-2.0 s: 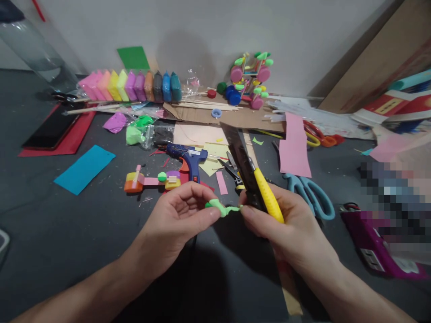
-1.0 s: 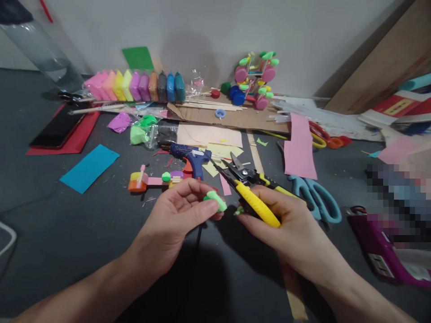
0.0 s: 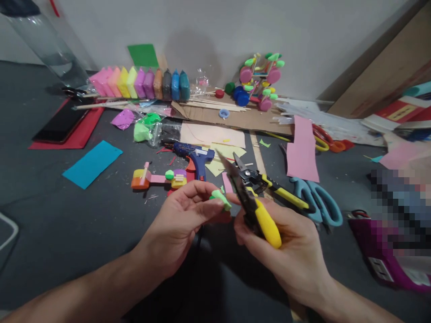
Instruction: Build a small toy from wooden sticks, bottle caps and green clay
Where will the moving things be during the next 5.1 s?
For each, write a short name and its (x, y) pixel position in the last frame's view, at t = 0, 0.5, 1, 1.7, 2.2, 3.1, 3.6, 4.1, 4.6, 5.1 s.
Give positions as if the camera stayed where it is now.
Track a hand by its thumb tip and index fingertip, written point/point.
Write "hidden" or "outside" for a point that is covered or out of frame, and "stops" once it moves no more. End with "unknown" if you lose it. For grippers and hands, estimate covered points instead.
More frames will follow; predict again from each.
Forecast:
two-tone green clay piece: (220, 198) (221, 201) (218, 193) (203, 179) (197, 174) (198, 174) (199, 174) (198, 170) (224, 206) (232, 220)
yellow utility knife: (255, 206) (249, 213) (262, 192) (250, 208) (252, 205) (249, 204) (250, 204) (248, 199) (269, 191) (253, 204)
left hand: (229, 198)/(220, 194) (231, 198)/(219, 195) (223, 196)/(219, 184) (209, 180)/(201, 172) (202, 176)/(197, 168) (204, 174)/(202, 165) (205, 175)/(204, 166) (202, 171)/(198, 162) (226, 202)/(224, 195) (238, 219)/(235, 208)
right hand: (236, 220)/(231, 224) (232, 224)/(238, 242) (259, 214)/(246, 200) (244, 218)/(244, 209) (246, 214)/(244, 206) (245, 209)/(243, 206) (245, 211)/(243, 205) (243, 206)/(242, 203) (244, 207)/(247, 201) (239, 217)/(235, 218)

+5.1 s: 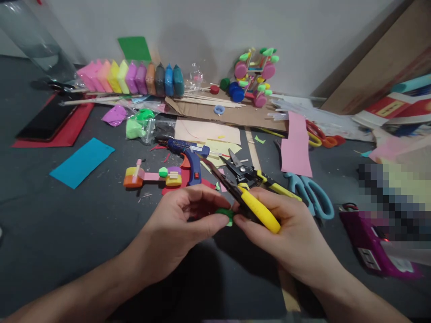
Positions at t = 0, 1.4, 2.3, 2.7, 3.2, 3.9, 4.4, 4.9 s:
two-tone green clay piece: (226, 215) (225, 213) (233, 227) (230, 219) (234, 213) (219, 192) (195, 170) (195, 170)
yellow utility knife: (248, 199) (247, 198) (248, 187) (247, 192) (257, 185) (253, 189) (245, 201) (246, 201)
left hand: (232, 215)/(230, 204) (232, 208)/(226, 199) (237, 224)/(236, 216) (238, 216)/(231, 204) (243, 216)/(233, 214) (224, 195)/(228, 191) (199, 169)/(205, 165) (200, 170)/(206, 164)
right hand: (234, 213)/(230, 214) (238, 213)/(239, 216) (241, 230)/(236, 220) (229, 226)/(226, 216) (234, 217)/(231, 215) (233, 215)/(231, 207) (235, 214)/(240, 207) (235, 210)/(239, 208)

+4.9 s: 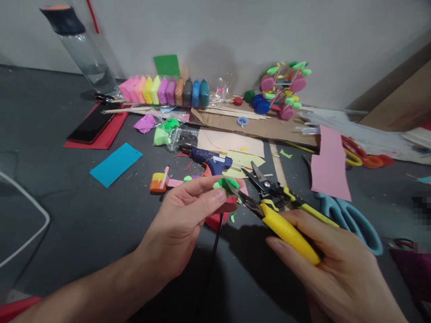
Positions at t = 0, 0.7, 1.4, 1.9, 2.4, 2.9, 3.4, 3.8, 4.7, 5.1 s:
two-tone green clay piece: (227, 185) (229, 184) (222, 181) (256, 229) (258, 236) (258, 241) (253, 225) (236, 200) (251, 221) (252, 224)
yellow utility knife: (277, 223) (274, 220) (279, 211) (285, 211) (282, 206) (289, 203) (287, 214) (290, 214) (296, 207) (284, 211)
left hand: (233, 185)/(239, 180) (237, 189)/(236, 178) (230, 181)/(224, 181) (267, 229)/(260, 226) (276, 244)/(259, 234) (269, 248)/(255, 241) (262, 227)/(251, 219) (246, 202)/(233, 196) (261, 223)/(251, 209) (260, 226)/(253, 214)
right hand: (265, 231)/(268, 230) (262, 225)/(269, 238) (270, 225)/(266, 233) (263, 230)/(260, 229) (260, 237)/(261, 240) (275, 233)/(270, 235) (269, 240)/(266, 242) (270, 226)/(269, 222) (264, 231)/(263, 221) (264, 232)/(264, 237)

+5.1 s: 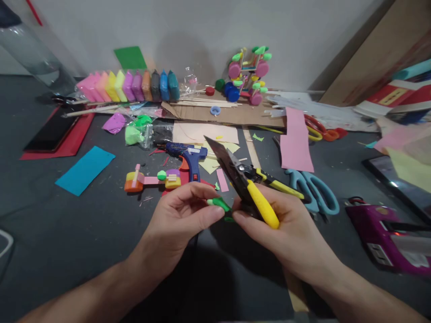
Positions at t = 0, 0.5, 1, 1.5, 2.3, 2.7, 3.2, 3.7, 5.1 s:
two-tone green clay piece: (220, 205) (214, 194) (226, 212) (228, 215) (229, 219) (230, 219) (228, 219) (219, 205) (194, 179)
yellow utility knife: (247, 188) (243, 188) (254, 180) (247, 180) (251, 182) (258, 177) (253, 176) (251, 193) (249, 200)
left hand: (225, 205)/(219, 195) (220, 195)/(211, 194) (233, 210)/(224, 206) (236, 215)/(226, 213) (235, 218)/(236, 220) (230, 206)/(235, 219) (229, 205)/(236, 222) (222, 195)/(226, 205) (199, 177)/(207, 174)
right hand: (232, 210)/(231, 215) (230, 204)/(235, 209) (231, 218)/(236, 216) (234, 223)/(234, 213) (226, 216)/(237, 218) (235, 209)/(239, 213) (232, 213)/(239, 214) (236, 212)/(236, 206) (237, 211)/(247, 211)

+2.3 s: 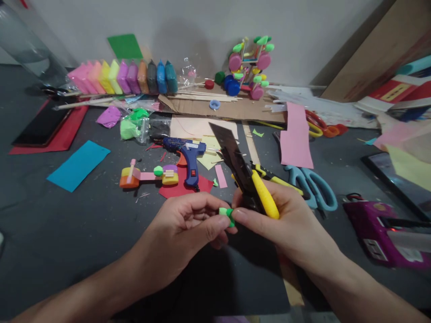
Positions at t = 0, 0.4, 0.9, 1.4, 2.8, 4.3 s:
two-tone green clay piece: (227, 215) (228, 215) (226, 216) (217, 201) (191, 174) (201, 178)
yellow utility knife: (251, 178) (258, 172) (253, 172) (249, 189) (245, 195) (251, 182)
left hand: (234, 214)/(234, 217) (229, 202)/(234, 216) (228, 201)/(234, 219) (220, 191)/(225, 201) (197, 171)/(205, 169) (207, 177)/(210, 176)
right hand: (224, 212)/(235, 214) (233, 205)/(237, 209) (231, 210)/(238, 211) (234, 209)/(235, 203) (236, 208)/(245, 208) (239, 194)/(245, 192)

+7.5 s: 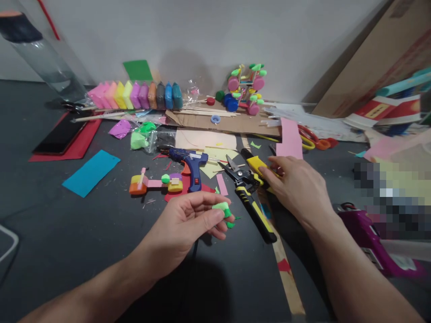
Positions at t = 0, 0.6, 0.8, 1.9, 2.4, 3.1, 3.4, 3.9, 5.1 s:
two-tone green clay piece: (222, 210) (229, 218) (229, 212) (226, 213) (227, 214) (226, 213) (227, 216) (231, 199) (177, 178)
yellow utility knife: (258, 165) (267, 172) stops
left hand: (233, 208)/(231, 205) (228, 207)/(226, 197) (231, 209)/(227, 222) (222, 215)/(226, 223) (224, 217)/(228, 220) (227, 219)/(227, 230) (230, 221)/(225, 234) (143, 161)/(138, 145) (180, 220)/(189, 205)
right hand: (262, 165)/(266, 162) (225, 222)/(221, 210) (230, 219)/(224, 207) (228, 210)/(229, 217) (227, 210)/(230, 220) (227, 205)/(232, 220) (226, 210)/(233, 223) (233, 196)/(238, 208) (173, 169)/(191, 188)

